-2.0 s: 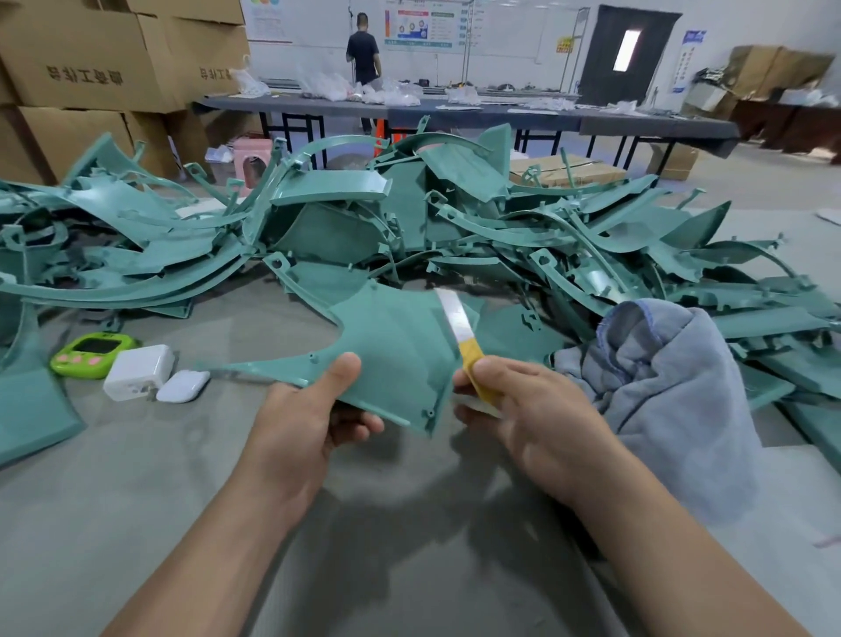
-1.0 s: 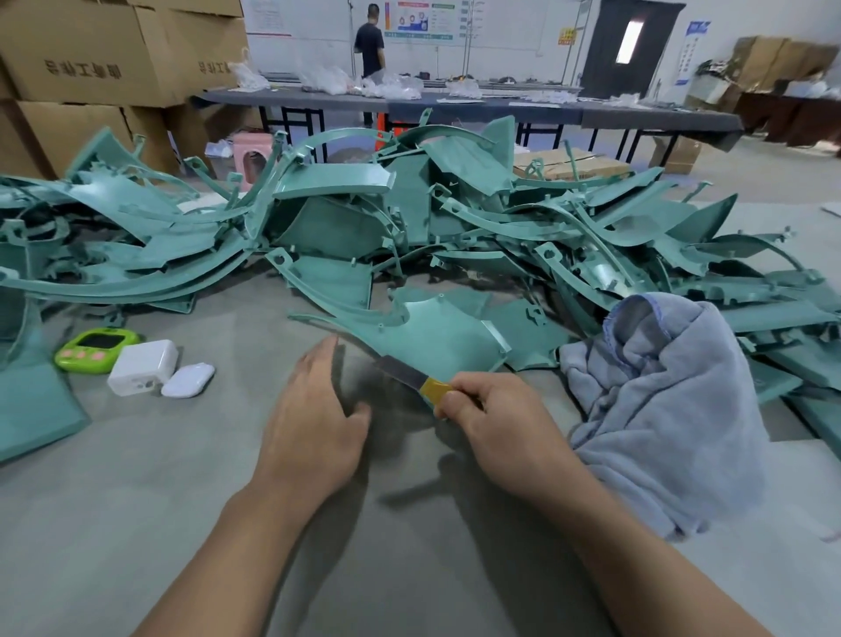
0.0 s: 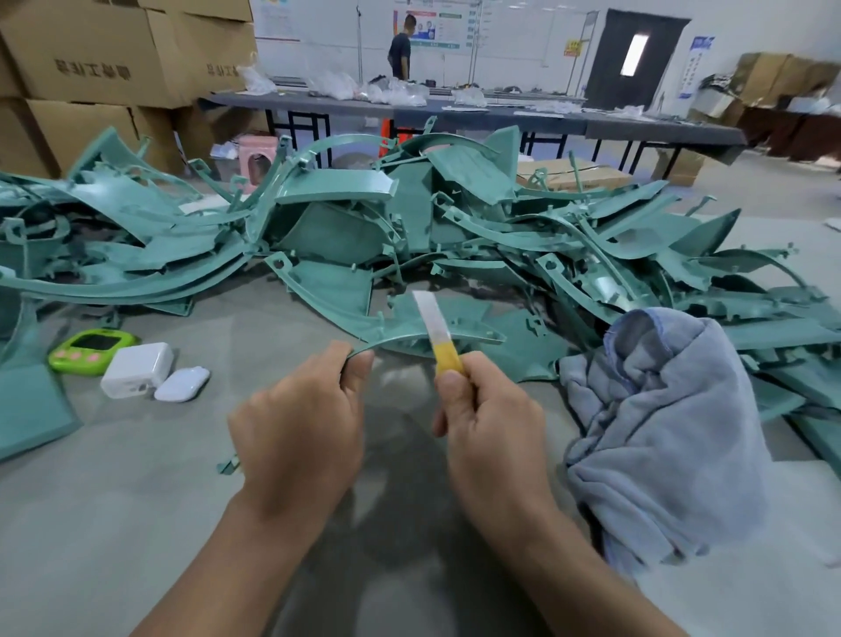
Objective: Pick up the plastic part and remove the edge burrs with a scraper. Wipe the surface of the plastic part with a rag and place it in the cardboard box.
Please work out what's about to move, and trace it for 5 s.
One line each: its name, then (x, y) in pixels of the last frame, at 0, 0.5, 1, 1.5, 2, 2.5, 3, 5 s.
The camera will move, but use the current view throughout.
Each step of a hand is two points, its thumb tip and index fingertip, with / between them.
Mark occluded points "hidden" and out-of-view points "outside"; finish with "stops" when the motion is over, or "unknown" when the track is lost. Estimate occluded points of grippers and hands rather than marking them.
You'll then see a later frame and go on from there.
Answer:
green plastic part with long arm: (407, 340) (410, 335) (411, 337) (441, 366) (416, 360) (421, 392) (384, 340) hidden
yellow-handled scraper: (443, 348) (478, 356) (511, 362) (507, 374) (502, 388) (497, 403) stops
gray-blue rag: (670, 427) (670, 427) (670, 427) (670, 427) (670, 427) (660, 440) (495, 448) hidden
left hand: (359, 350)/(333, 393) (341, 349)/(318, 398) (327, 342)/(304, 384) (334, 348)/(313, 409) (432, 385)/(443, 360) (394, 373)/(399, 342) (401, 404)/(421, 402) unknown
right hand: (448, 367)/(449, 405) (483, 361)/(483, 398) (517, 361)/(505, 414) (487, 371)/(477, 387) (459, 379)/(449, 398) (592, 432)/(602, 387) (398, 405)/(408, 329) unknown

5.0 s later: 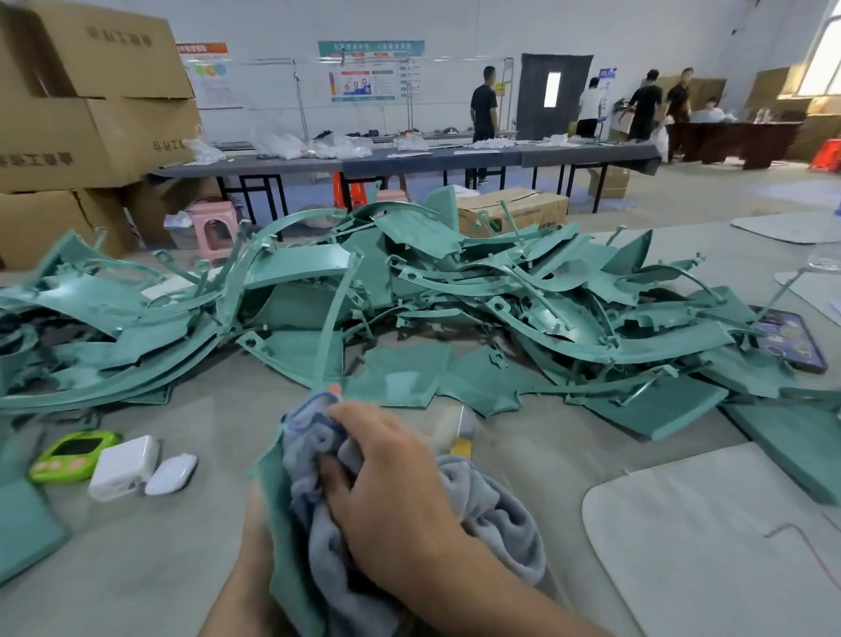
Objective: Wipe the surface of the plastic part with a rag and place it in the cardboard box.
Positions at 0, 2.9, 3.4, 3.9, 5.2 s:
green plastic part with long arm: hidden hidden hidden (332, 502) (324, 442)
gray-blue rag: hidden (415, 523) (413, 529) (458, 450) (450, 463)

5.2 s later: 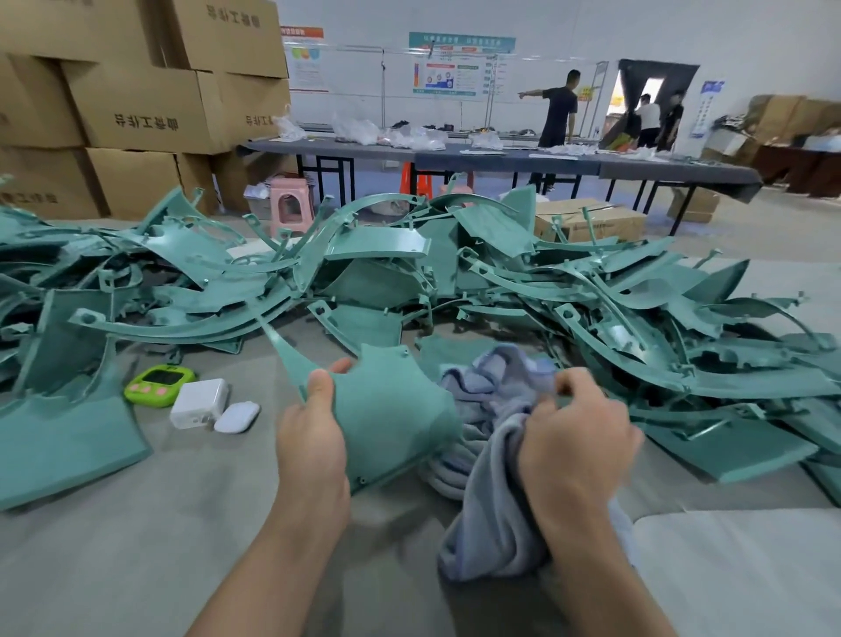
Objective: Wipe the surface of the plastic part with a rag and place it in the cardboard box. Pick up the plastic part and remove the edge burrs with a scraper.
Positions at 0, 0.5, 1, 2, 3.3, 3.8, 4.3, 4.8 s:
green plastic part with long arm: (384, 414) (450, 409) (467, 393) outside hidden hidden hidden hidden
gray-blue rag: (499, 460) (495, 487) stops
green plastic part with long arm: (449, 352) (449, 352) (449, 352) (449, 352) (449, 352) (449, 352) (449, 352) (382, 371)
left hand: (315, 371)/(348, 354) (399, 389)/(425, 367) (405, 411)/(422, 414) (707, 568)/(718, 583) unknown
right hand: (554, 398)/(548, 386) (432, 428)/(422, 414) (482, 391)/(482, 386) outside/(814, 569) unknown

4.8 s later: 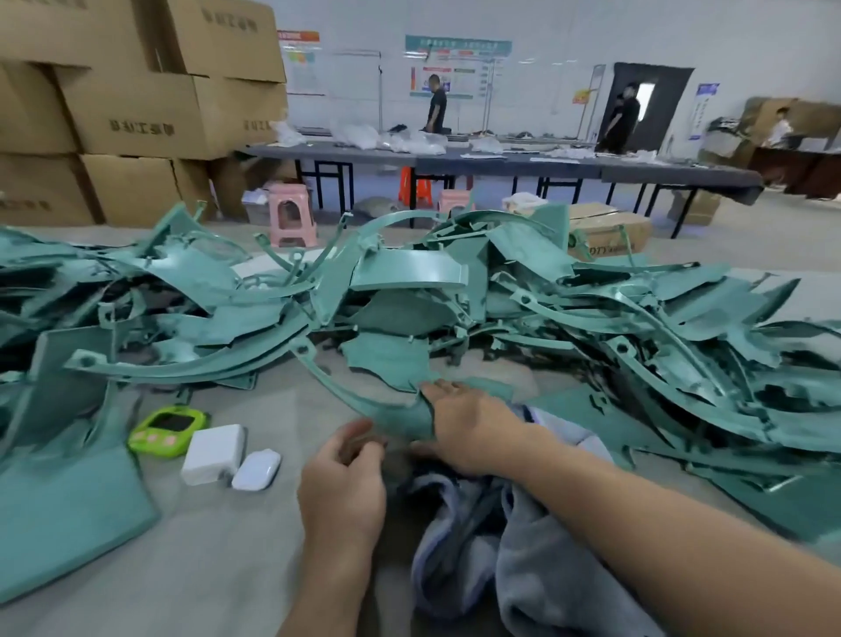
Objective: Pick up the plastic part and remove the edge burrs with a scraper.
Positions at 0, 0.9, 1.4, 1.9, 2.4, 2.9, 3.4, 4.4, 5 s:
yellow-handled scraper: hidden hidden hidden hidden hidden (584, 501) (581, 495) (536, 476) (518, 490)
gray-blue rag: (519, 539) (519, 539) (519, 539) (590, 456) (781, 543) stops
green plastic part with long arm: (418, 414) (450, 355) (420, 443) (333, 410) (376, 449) (360, 447) (367, 448) (423, 455) (418, 458)
left hand: (369, 444)/(371, 425) (370, 428)/(344, 397) (390, 454)/(395, 428) (318, 434)/(318, 403) (364, 454)/(354, 424) (349, 440)/(352, 418) (359, 442)/(353, 423) (406, 458)/(413, 454) (406, 462)/(417, 457)
right hand: (407, 441)/(425, 391) (478, 351)/(462, 337) (520, 417)/(511, 400) (684, 412)/(671, 409) (578, 514)/(593, 539) (607, 488)/(609, 512) (581, 481)/(608, 520) (540, 493)/(558, 527) (528, 503)/(552, 533)

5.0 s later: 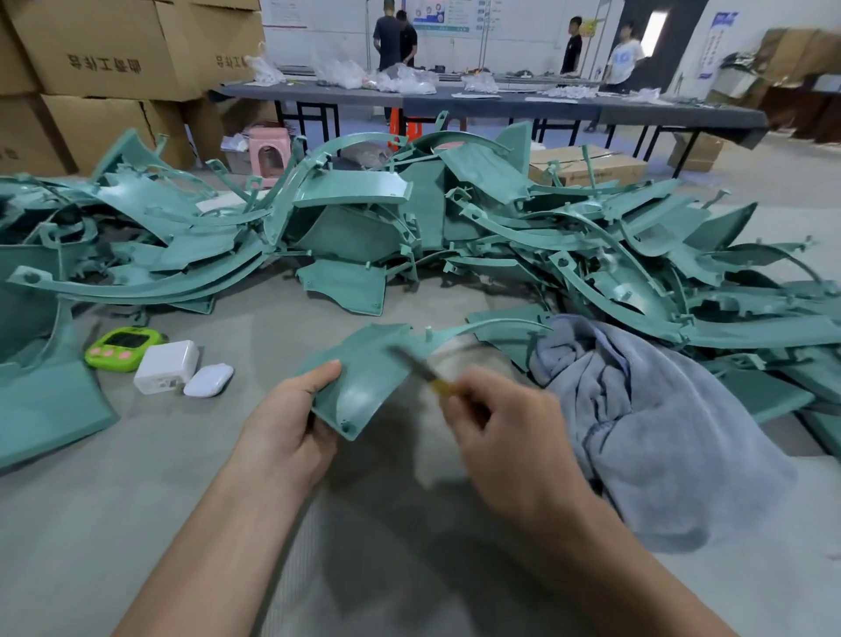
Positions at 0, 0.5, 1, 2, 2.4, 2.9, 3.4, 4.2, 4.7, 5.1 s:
yellow-handled scraper: (436, 382) (544, 342) (500, 346) (529, 342) (478, 362) (454, 396) (515, 359) (528, 359) (456, 388) (450, 394)
green plastic part with long arm: (365, 372) (347, 367) (342, 366) (330, 354) (316, 361) (360, 394) stops
left hand: (345, 368)/(358, 365) (326, 357)/(340, 352) (317, 351)/(323, 333) (307, 344)/(305, 327) (294, 389)/(287, 350) (315, 385)/(344, 377) (308, 389)/(337, 375) (325, 384)/(353, 380) (336, 389)/(353, 386) (339, 393)/(346, 388)
right hand: (446, 393)/(463, 416) (545, 342)/(558, 383) (491, 357)/(499, 389) (531, 351)/(536, 390) (484, 371)/(492, 405) (469, 390)/(484, 422) (527, 357)/(532, 388) (539, 360)/(543, 395) (463, 391)/(464, 416) (456, 393)/(456, 414)

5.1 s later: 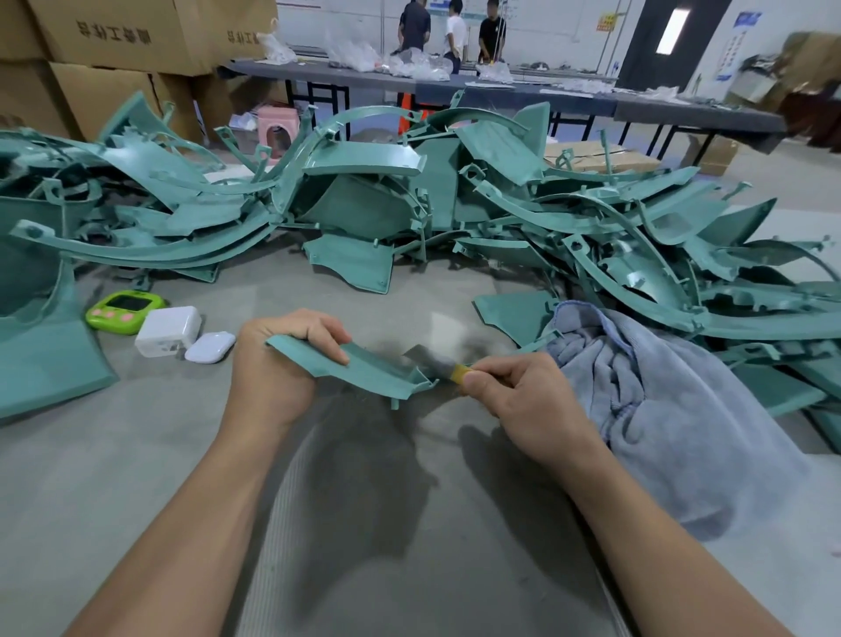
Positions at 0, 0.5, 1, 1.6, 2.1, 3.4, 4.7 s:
yellow-handled scraper: (455, 373) (470, 368) (449, 374) (498, 327) (483, 337) (523, 333) (567, 314)
green plastic part with long arm: (361, 370) (361, 369) (359, 366) (363, 315) (414, 340) (488, 379) (437, 343)
left hand: (343, 364)/(350, 359) (335, 363)/(349, 356) (320, 364)/(352, 354) (341, 316)/(345, 291) (397, 355)/(413, 330) (439, 361)/(409, 317) (389, 373)/(400, 347)
right hand: (461, 372)/(460, 393) (474, 367)/(476, 392) (460, 376)/(464, 403) (509, 336)/(495, 363) (490, 344)/(492, 378) (519, 348)/(513, 362) (558, 322)/(538, 336)

